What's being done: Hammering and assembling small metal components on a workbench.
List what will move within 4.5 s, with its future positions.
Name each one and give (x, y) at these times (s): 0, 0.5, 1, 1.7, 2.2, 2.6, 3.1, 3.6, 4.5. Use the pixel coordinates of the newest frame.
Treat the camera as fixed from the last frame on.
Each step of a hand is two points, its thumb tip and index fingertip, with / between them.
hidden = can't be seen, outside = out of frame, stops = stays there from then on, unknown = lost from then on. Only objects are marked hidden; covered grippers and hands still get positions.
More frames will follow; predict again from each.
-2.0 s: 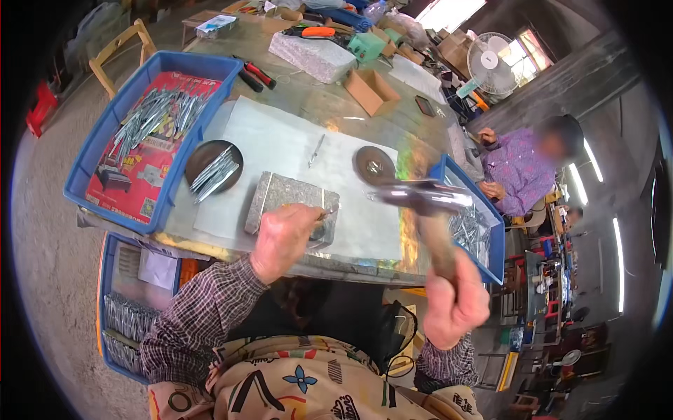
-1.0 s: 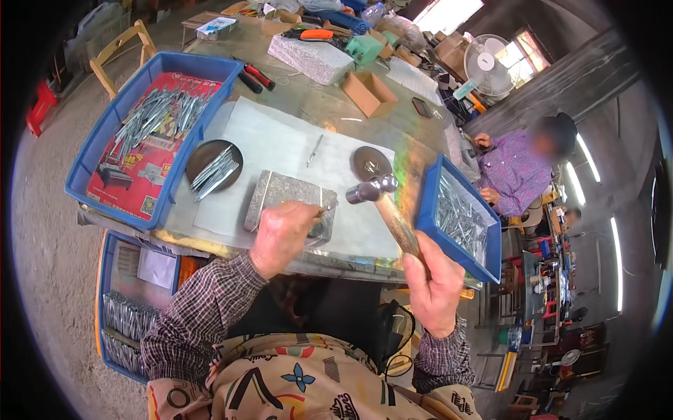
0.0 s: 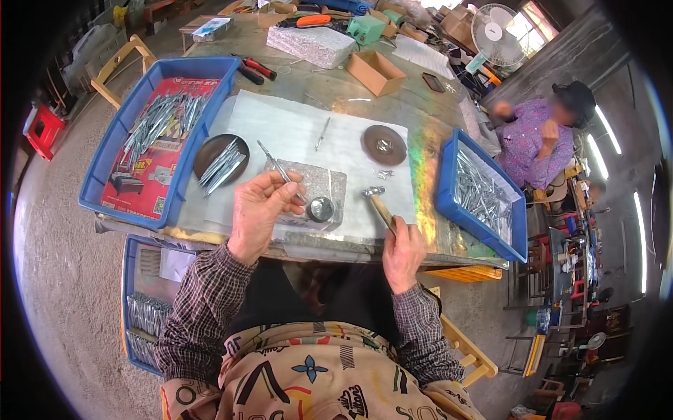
slim steel rod tool: (282, 171) (223, 160) (224, 158) hidden hidden hidden hidden hidden hidden
slim steel rod tool: hidden hidden hidden hidden hidden hidden hidden (197, 107) (245, 166)
left hand: (293, 183)/(298, 177) (224, 181)/(226, 174) (213, 180)/(214, 182) (191, 160)/(191, 155) (182, 137)/(178, 132) (184, 136)/(178, 125) (161, 142)/(156, 135) (195, 129)/(193, 131) (251, 185)/(255, 175)

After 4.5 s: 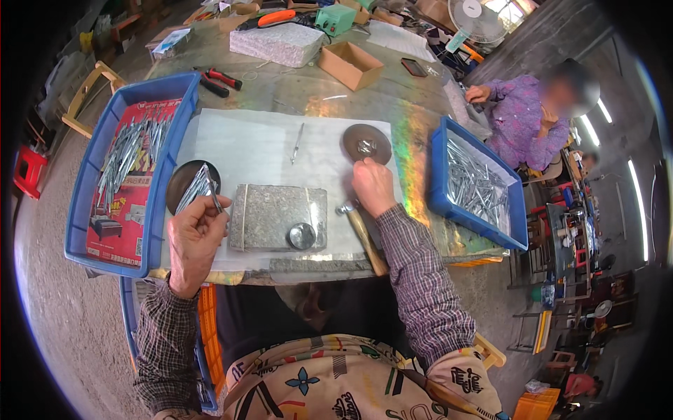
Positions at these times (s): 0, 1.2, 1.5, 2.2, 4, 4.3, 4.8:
ball-peen hammer with wooden handle: (359, 231) (359, 231) (359, 231) (359, 231) (359, 226) (359, 225) (387, 213)
slim steel rod tool: (214, 197) (283, 233) (283, 238) (285, 249) (274, 206) (280, 209) (304, 217)
left hand: (223, 217)/(226, 205) (294, 246)/(299, 236) unknown
right hand: (360, 174)/(361, 175) (325, 270)/(325, 256) (325, 270)/(328, 258) (320, 272)/(324, 268) (366, 251)/(372, 232) (365, 252)/(372, 233) (397, 244)/(403, 225)

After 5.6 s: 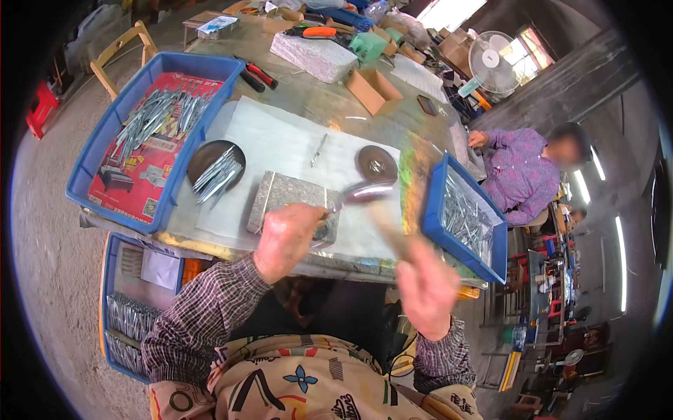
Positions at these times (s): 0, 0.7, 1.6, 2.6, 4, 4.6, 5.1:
ball-peen hammer with wooden handle: (387, 223) (379, 224) (379, 237) (357, 235) stops
slim steel rod tool: (328, 213) (327, 214) (284, 187) (216, 167) hidden hidden hidden
left hand: (315, 222)/(319, 211) (316, 223)/(319, 213) (296, 202)/(301, 198) (203, 191)/(205, 188) (177, 123)/(177, 121) (160, 128)/(156, 125) (176, 116)/(172, 116)
right hand: (419, 266)/(428, 241) (412, 262)/(418, 238) (384, 257)/(392, 244) (360, 257)/(366, 239) (363, 256)/(368, 240) (365, 255)/(371, 238) (374, 213)/(375, 207)

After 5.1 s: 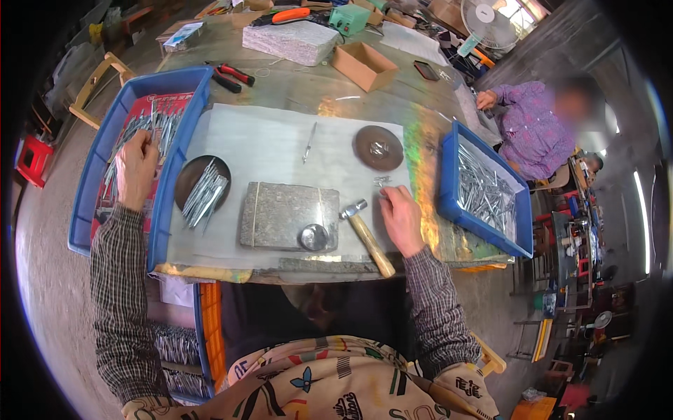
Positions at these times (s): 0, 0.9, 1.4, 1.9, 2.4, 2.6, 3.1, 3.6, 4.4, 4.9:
ball-peen hammer with wooden handle: (365, 234) (365, 234) (365, 234) (365, 234) (365, 234) (365, 234) (365, 234) (363, 230) (364, 228) (396, 238)
slim steel rod tool: (154, 124) (231, 185) (260, 198) (296, 228) (298, 234) (300, 235) (295, 235) (286, 202) (309, 212) (320, 214)
tiny metal insert: hidden hidden (386, 234) (330, 260) (330, 266) (330, 267) (326, 263) hidden hidden hidden
left hand: (153, 141)/(150, 143) (232, 206)/(236, 193) (273, 218)/(277, 208) (307, 241)/(310, 233) (313, 250)/(315, 241) (312, 251)/(315, 244) (309, 248)/(309, 247) (296, 217)/(299, 208) (308, 222)/(309, 214) (311, 228)/(312, 216)
right hand: (383, 201)/(384, 193) (381, 188)/(381, 183) (376, 232)/(375, 223) (339, 267)/(339, 256) (335, 272)/(340, 263) (335, 269)/(342, 261) (330, 268)/(334, 264) (372, 255)/(378, 240) (374, 253)/(379, 238) (410, 265)/(418, 249)

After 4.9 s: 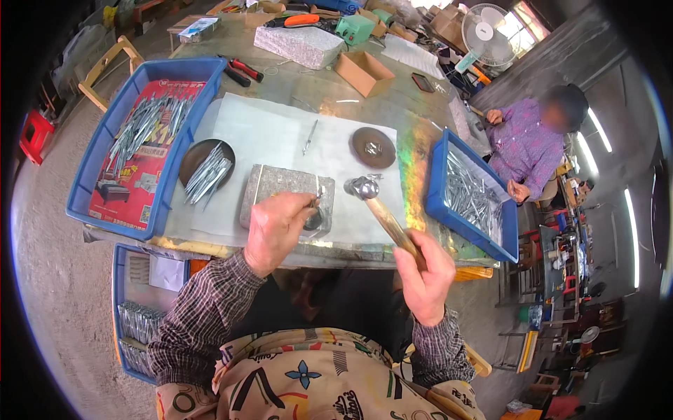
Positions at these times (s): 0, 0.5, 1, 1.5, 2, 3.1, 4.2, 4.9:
ball-peen hammer with wooden handle: (387, 220) (401, 213) (405, 214) (410, 205) (383, 214) (358, 217) (365, 224) (369, 229)
slim steel rod tool: (318, 197) (321, 201) (323, 200) (321, 195) (293, 176) hidden hidden hidden
left hand: (308, 210)/(310, 198) (312, 210)/(314, 198) (312, 210)/(314, 199) (314, 208)/(315, 197) (298, 195)/(300, 186) (183, 177)/(186, 167) (344, 226)/(345, 211) (372, 304)/(377, 299)
right hand: (400, 246)/(408, 231) (421, 255)/(430, 230) (410, 250)/(411, 229) (412, 246)/(416, 224) (392, 236)/(397, 227) (352, 238)/(357, 223) (346, 242)/(350, 239) (328, 260)/(334, 252)

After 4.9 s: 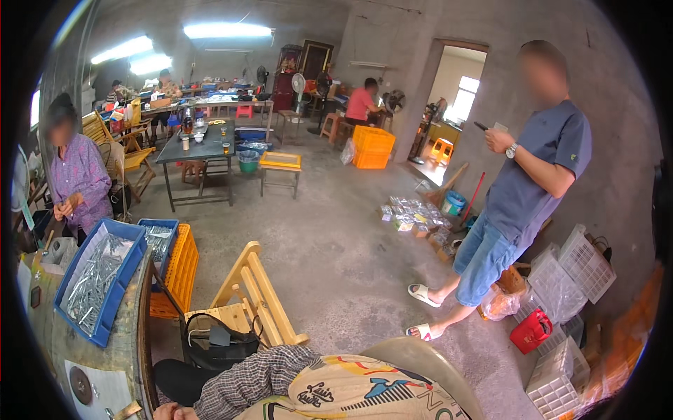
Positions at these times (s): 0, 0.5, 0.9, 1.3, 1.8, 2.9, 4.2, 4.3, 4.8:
left hand: (178, 413)/(175, 406) (183, 414)/(180, 408) (184, 413)/(182, 407) (193, 409)/(194, 405) (197, 404)/(198, 402) (200, 414)/(205, 412) (200, 417)/(205, 413) (200, 416)/(206, 414) (197, 419)/(197, 414)
right hand: outside outside/(169, 419) (174, 418)/(171, 413) (171, 413)/(169, 408) (169, 403)/(168, 399) (181, 414)/(182, 412) outside/(206, 418) outside outside

